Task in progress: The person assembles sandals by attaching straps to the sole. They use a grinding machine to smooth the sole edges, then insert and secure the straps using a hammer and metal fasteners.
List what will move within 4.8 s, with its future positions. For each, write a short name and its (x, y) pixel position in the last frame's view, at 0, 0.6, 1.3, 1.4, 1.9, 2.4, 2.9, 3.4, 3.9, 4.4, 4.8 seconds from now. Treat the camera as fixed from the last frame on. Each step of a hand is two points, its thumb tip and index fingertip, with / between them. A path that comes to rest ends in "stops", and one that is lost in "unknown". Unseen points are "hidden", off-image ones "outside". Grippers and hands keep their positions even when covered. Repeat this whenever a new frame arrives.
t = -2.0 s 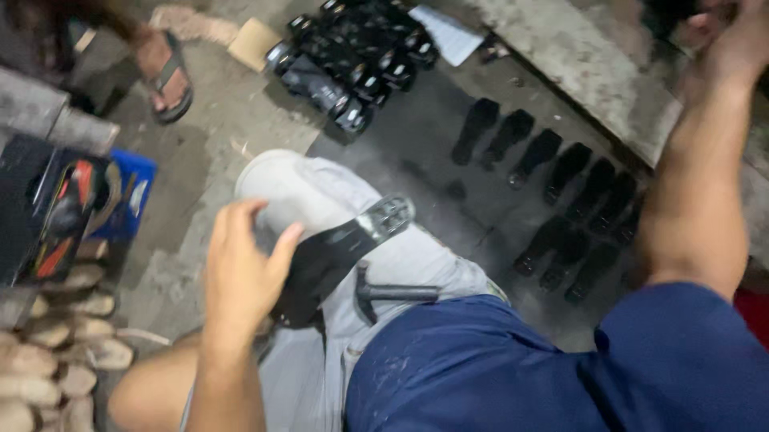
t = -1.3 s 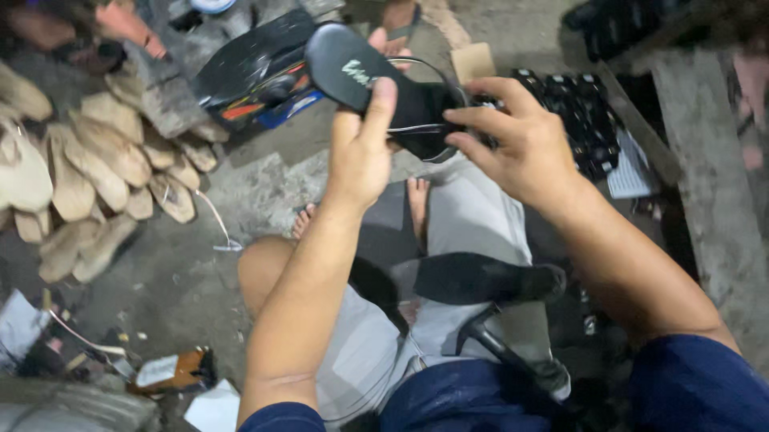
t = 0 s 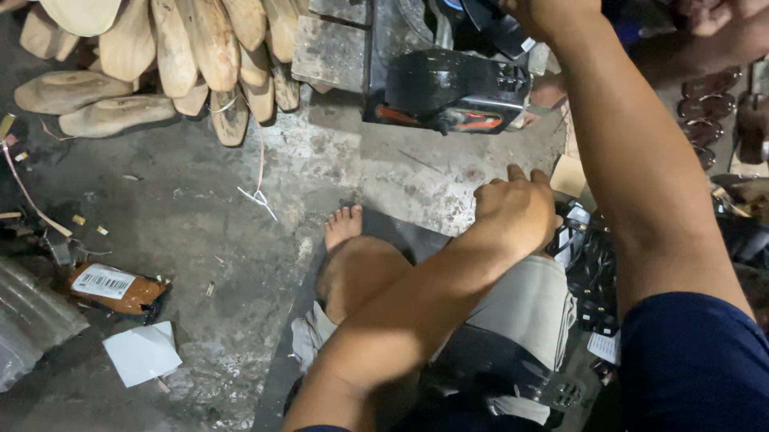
black rubber outsole: (499, 370) (499, 370) (499, 370) (499, 370) (499, 370) (499, 370) (499, 370) (499, 370) (586, 333) (595, 382) (575, 412)
black strapped sandal upper with tan underside: hidden (517, 143) (508, 365) (511, 363) (518, 371) (522, 367) (480, 290) (476, 322) (482, 321) (520, 336) (512, 379)
left hand: (554, 220)/(529, 180) (503, 88)/(437, 42) (539, 315)/(539, 286) (547, 316)/(547, 286) (548, 323)/(545, 296) (519, 352)/(500, 344) (458, 280)/(456, 285) (465, 263)/(468, 240) (477, 275)/(473, 252) (506, 299)/(518, 262) (503, 346)/(548, 307)

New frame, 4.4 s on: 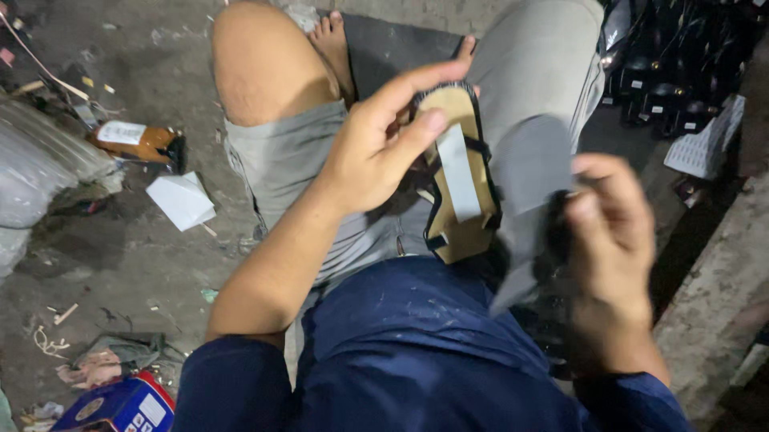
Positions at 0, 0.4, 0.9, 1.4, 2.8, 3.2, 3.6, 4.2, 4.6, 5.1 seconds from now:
black rubber outsole: (531, 210) (481, 231) (486, 236) (483, 244) (488, 205) (494, 210) (502, 203) (484, 224) (489, 211) (483, 224)
black strapped sandal upper with tan underside: (457, 172) (449, 225) (451, 239) (446, 244) (479, 165) (497, 162) (485, 168) (492, 198) (492, 183) (481, 195)
left hand: (437, 123)/(456, 73) (426, 177)/(484, 122) (460, 193)/(490, 138) (469, 202)/(474, 115) (452, 245)/(443, 198) (472, 203)/(462, 192) (468, 200)/(455, 173) (480, 231)/(471, 204) (468, 202)/(466, 186) (455, 207)/(454, 192)
right hand: (578, 196)/(587, 168) (506, 205)/(514, 176) (507, 211)/(513, 182) (497, 222)/(521, 171) (513, 184)/(537, 159) (523, 186)/(553, 160) (577, 147)/(582, 148) (547, 203)/(552, 196) (538, 198)/(546, 180) (524, 200)/(556, 172)

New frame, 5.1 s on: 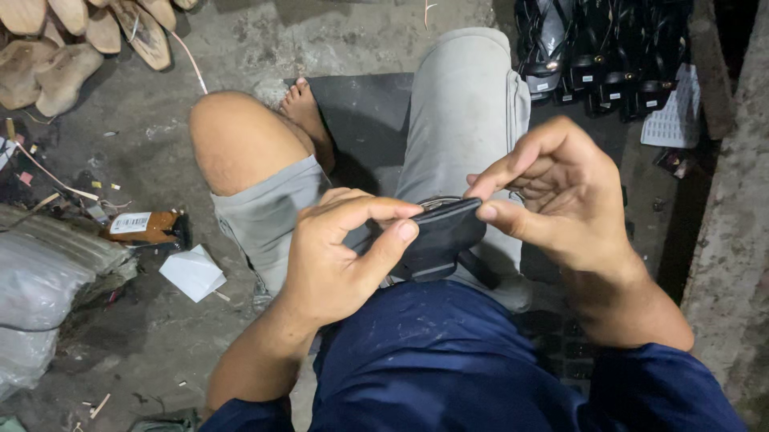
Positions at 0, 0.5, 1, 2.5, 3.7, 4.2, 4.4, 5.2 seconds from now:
black rubber outsole: (435, 240) (425, 216) (405, 169) (425, 179) (548, 277) (532, 232) (534, 226) (524, 205)
black strapped sandal upper with tan underside: (439, 206) (425, 201) (398, 191) (419, 194) (540, 297) (523, 257) (527, 250) (520, 224)
left hand: (414, 223)/(412, 208) (426, 172)/(411, 167) (342, 150)/(328, 120) (468, 197)/(458, 189) (504, 298)/(501, 265) (494, 325)/(481, 295) (487, 323)/(473, 287) (489, 283)/(474, 257)
right hand: (484, 205)/(509, 173) (449, 204)/(452, 174) (476, 205)/(487, 173) (484, 207)/(481, 190) (596, 334)/(588, 281) (522, 337)/(518, 285) (510, 322)/(500, 275) (479, 268)/(484, 250)

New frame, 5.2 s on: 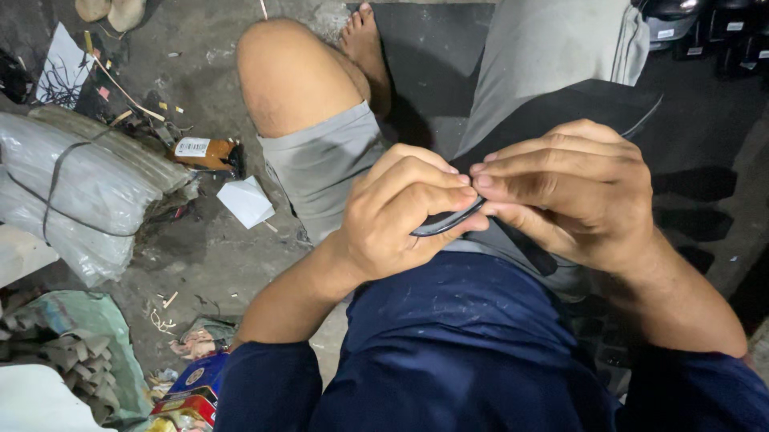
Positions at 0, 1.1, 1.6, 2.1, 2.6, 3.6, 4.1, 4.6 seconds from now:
black rubber outsole: (535, 132) (503, 94) (477, 104) (444, 142) (448, 163) (450, 176) (469, 164) (406, 153)
black strapped sandal upper with tan underside: (529, 156) (508, 72) (477, 86) (442, 132) (447, 156) (450, 170) (468, 157) (388, 145)
black-handled hammer: (529, 250) (529, 250) hidden hidden hidden hidden hidden (471, 201)
left hand: (490, 225)/(467, 194) (461, 175)/(443, 145) (467, 151)/(458, 154) (432, 164)/(435, 136) (445, 173)/(445, 149) (432, 165)/(434, 144) (430, 177)/(414, 82) (426, 157)/(362, 56)
right hand: (481, 208)/(486, 188) (503, 162)/(507, 144) (490, 152)/(489, 142) (477, 196)/(476, 186) (465, 196)/(469, 179) (488, 188)/(488, 180) (489, 165)/(491, 152) (499, 226)/(482, 170)

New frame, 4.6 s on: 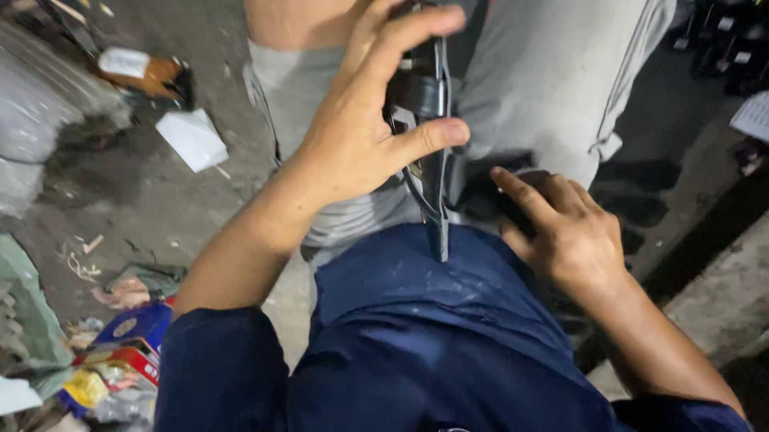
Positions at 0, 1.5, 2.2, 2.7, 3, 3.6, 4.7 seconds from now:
black rubber outsole: (445, 138) (454, 166) (462, 179) (461, 177) (462, 167) (463, 190) (495, 175)
black strapped sandal upper with tan underside: (427, 126) (441, 159) (447, 172) (443, 166) (441, 159) (443, 183) (473, 164)
black-handled hammer: (505, 198) (512, 255) (520, 245) (536, 206) (543, 209) (561, 187) (582, 225)
left hand: (459, 146)/(425, 22) (425, 238)/(441, 83) (443, 236)/(451, 106) (438, 221)/(448, 94) (443, 204)/(438, 65) (457, 207)/(451, 93) (482, 210)/(483, 116)
right hand: (502, 228)/(499, 170) (464, 260)/(460, 243) (470, 258)/(465, 242) (483, 205)/(488, 190) (489, 211)/(490, 192) (500, 213)/(492, 194) (521, 220)/(527, 202)

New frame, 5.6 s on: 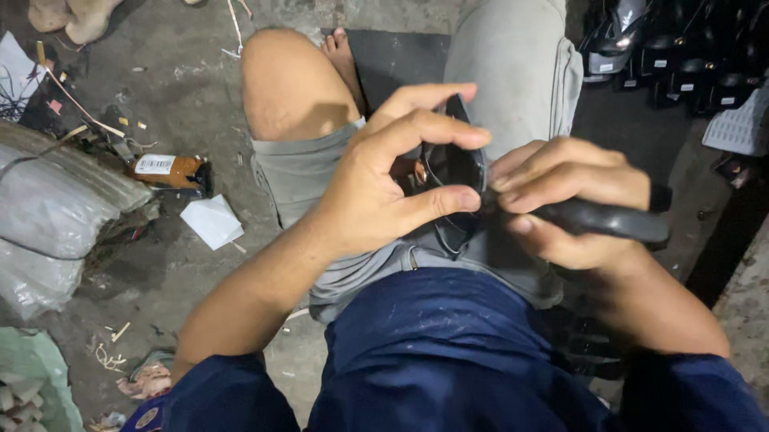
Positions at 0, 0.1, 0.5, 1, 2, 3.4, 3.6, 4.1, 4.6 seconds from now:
black rubber outsole: (481, 174) (471, 181) (472, 188) (464, 193) (415, 193) (401, 175) (404, 172) (413, 186) (411, 171)
black strapped sandal upper with tan underside: (454, 172) (447, 177) (447, 188) (432, 188) (403, 198) (391, 171) (394, 169) (409, 197) (398, 174)
black-handled hammer: (574, 216) (563, 221) (574, 216) (566, 233) (495, 232) (498, 218) (499, 221) (505, 240) (509, 259)
left hand: (471, 205)/(469, 145) (467, 209)/(467, 155) (467, 218)/(471, 182) (464, 243)/(476, 130) (426, 238)/(441, 195) (425, 244)/(430, 169) (421, 243)/(437, 176) (435, 222)/(440, 170) (422, 243)/(424, 142)
right hand: (510, 216)/(513, 198) (502, 219)/(507, 204) (512, 223)/(512, 207) (505, 242)/(503, 224) (451, 238)/(454, 229) (456, 241)/(447, 229) (459, 244)/(451, 233) (452, 251)/(459, 206) (460, 271)/(463, 246)

